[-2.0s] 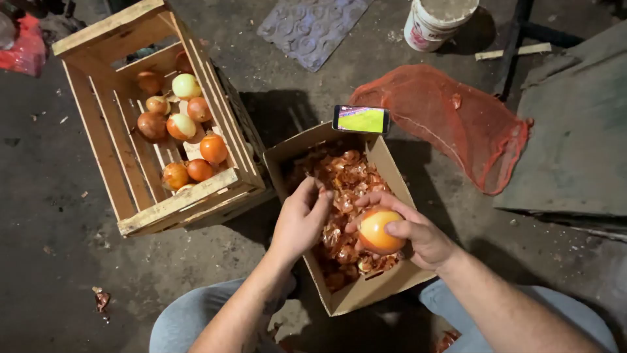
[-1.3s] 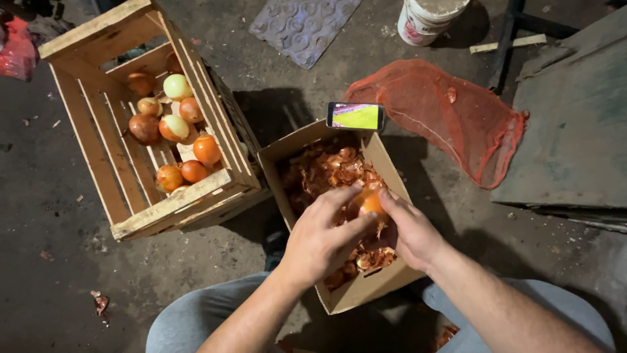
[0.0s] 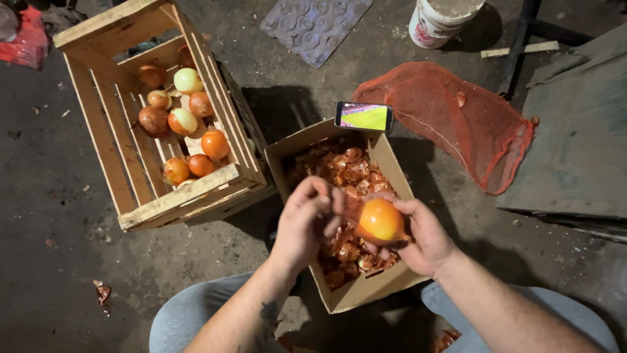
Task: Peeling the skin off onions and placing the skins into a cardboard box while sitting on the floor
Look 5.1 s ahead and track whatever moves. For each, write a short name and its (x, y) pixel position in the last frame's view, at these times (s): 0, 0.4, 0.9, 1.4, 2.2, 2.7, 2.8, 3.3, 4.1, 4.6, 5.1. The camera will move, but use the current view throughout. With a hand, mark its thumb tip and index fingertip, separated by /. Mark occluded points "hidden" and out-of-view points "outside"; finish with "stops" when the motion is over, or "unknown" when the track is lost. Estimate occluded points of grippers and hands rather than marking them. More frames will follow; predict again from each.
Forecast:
yellow onion: (380, 222) (384, 204) (376, 208) (374, 218) (380, 211) (385, 215) (386, 210) (374, 212) (378, 208) (394, 211) (374, 203)
left hand: (327, 199)/(322, 199) (338, 212)/(347, 184) (374, 220)/(375, 214) (366, 229)/(361, 218) (346, 205)/(349, 197) (312, 204)/(320, 201) (317, 211)/(330, 198) (366, 213)/(364, 207) (371, 226)/(357, 195) (317, 184)/(314, 183) (373, 223)/(370, 206)
right hand: (398, 201)/(370, 196) (407, 180)/(378, 183) (396, 195)/(374, 194) (375, 205)/(375, 198) (397, 209)/(381, 187) (411, 207)/(383, 189) (410, 203)/(389, 189) (394, 202)/(375, 191) (412, 200)/(388, 179) (411, 194)/(386, 183) (390, 202)/(376, 178)

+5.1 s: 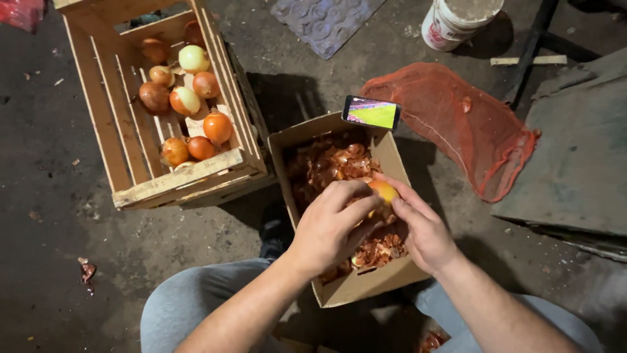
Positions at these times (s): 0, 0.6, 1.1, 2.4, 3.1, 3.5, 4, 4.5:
yellow onion: (381, 199) (389, 212) (379, 201) (381, 202) (385, 198) (380, 199) (385, 201) (387, 205)
left hand: (381, 219)/(380, 201) (313, 184)/(311, 180) (374, 216)/(362, 179) (374, 215)/(369, 208) (375, 210)/(374, 202) (366, 203)/(362, 202) (363, 208)/(376, 196) (358, 203)/(363, 200)
right hand: (396, 199)/(382, 174) (412, 201)/(380, 183) (400, 199)/(384, 175) (403, 196)/(386, 179) (400, 198)/(390, 174) (392, 206)/(387, 175) (405, 199)/(391, 176) (413, 195)/(387, 181)

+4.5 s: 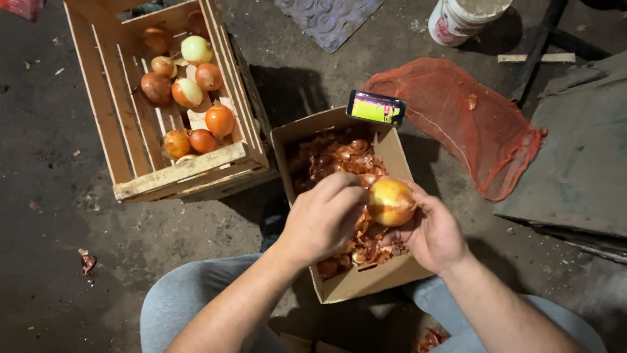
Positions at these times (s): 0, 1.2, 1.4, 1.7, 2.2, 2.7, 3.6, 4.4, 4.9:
yellow onion: (391, 202) (387, 200) (388, 202) (388, 201) (390, 204) (388, 202) (382, 207) (380, 209) (403, 202)
left hand: (363, 200)/(367, 197) (375, 214)/(371, 179) (363, 207)/(370, 181) (372, 211)/(372, 181) (386, 218)/(386, 208) (378, 213)/(383, 197) (369, 212)/(373, 205) (376, 220)/(364, 207) (360, 210)/(359, 213)
right hand: (417, 191)/(391, 177) (403, 199)/(398, 178) (403, 198)/(397, 178) (408, 194)/(396, 179) (417, 187)/(382, 189) (409, 194)/(388, 180) (408, 190)/(385, 185) (392, 196)/(379, 183) (442, 165)/(391, 195)

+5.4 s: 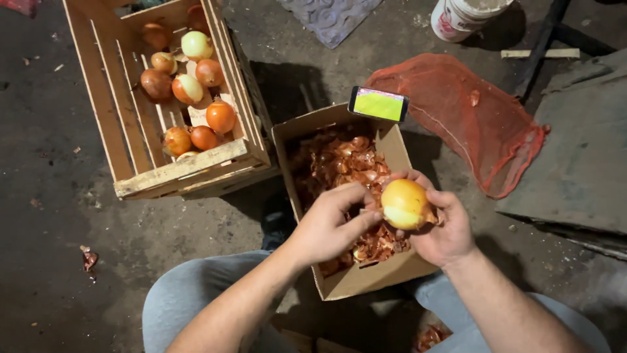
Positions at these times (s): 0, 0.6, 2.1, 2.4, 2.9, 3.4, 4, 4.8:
yellow onion: (405, 204) (404, 199) (183, 110) stops
reddish-brown onion: hidden hidden hidden hidden (352, 208) (365, 194) (371, 208) hidden
left hand: (376, 218)/(371, 216) (327, 205)/(341, 164) (333, 250)/(334, 234) (334, 242)/(334, 239) (336, 179)/(343, 189) (353, 196)/(354, 173) (366, 202)/(359, 195) (303, 184)/(306, 188)
right hand: (432, 190)/(396, 170) (434, 194)/(400, 169) (438, 195)/(442, 153) (375, 263)/(367, 226) (360, 238)/(367, 186) (366, 223)/(368, 165) (356, 232)/(366, 191) (333, 298)/(330, 278)

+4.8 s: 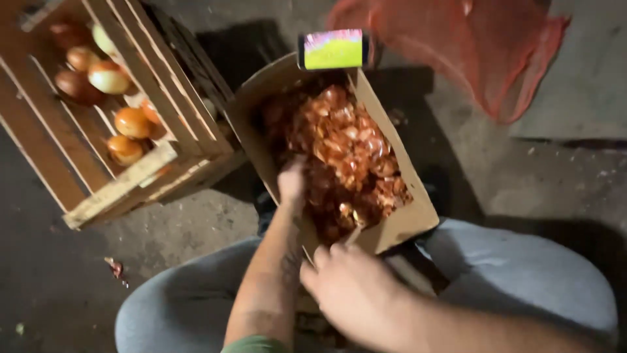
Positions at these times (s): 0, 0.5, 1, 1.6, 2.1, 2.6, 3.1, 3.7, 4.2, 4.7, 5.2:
reddish-brown onion: hidden hidden (356, 204) (341, 205) (341, 179) (341, 171) hidden hidden hidden (320, 186) (337, 177)
left hand: (300, 162)/(306, 164) (351, 217)/(333, 204) (366, 214)/(357, 207) (334, 232)/(329, 200) (349, 205)/(337, 157) (342, 194)/(333, 159) (342, 233)/(338, 208) (353, 223)/(352, 199) (353, 212)/(351, 187) (312, 167)/(312, 167) (345, 217)/(329, 148)

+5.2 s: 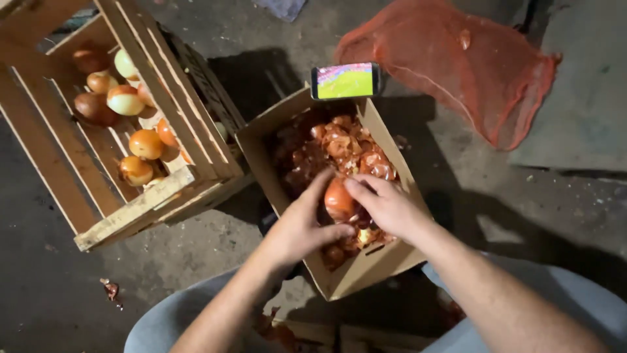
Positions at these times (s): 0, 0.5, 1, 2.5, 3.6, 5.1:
reddish-brown onion: (340, 198) (329, 194) (341, 202) (349, 205) (356, 184) (348, 205)
left hand: (349, 237)/(331, 170) (348, 218)/(332, 171) (325, 190)/(332, 181) (332, 203)/(332, 190) (333, 211)/(327, 164) (327, 200)/(329, 196)
right hand: (339, 185)/(344, 183) (350, 194)/(346, 177) (343, 205)/(343, 178) (351, 205)/(354, 176) (368, 163)/(358, 162) (344, 235)/(341, 179)

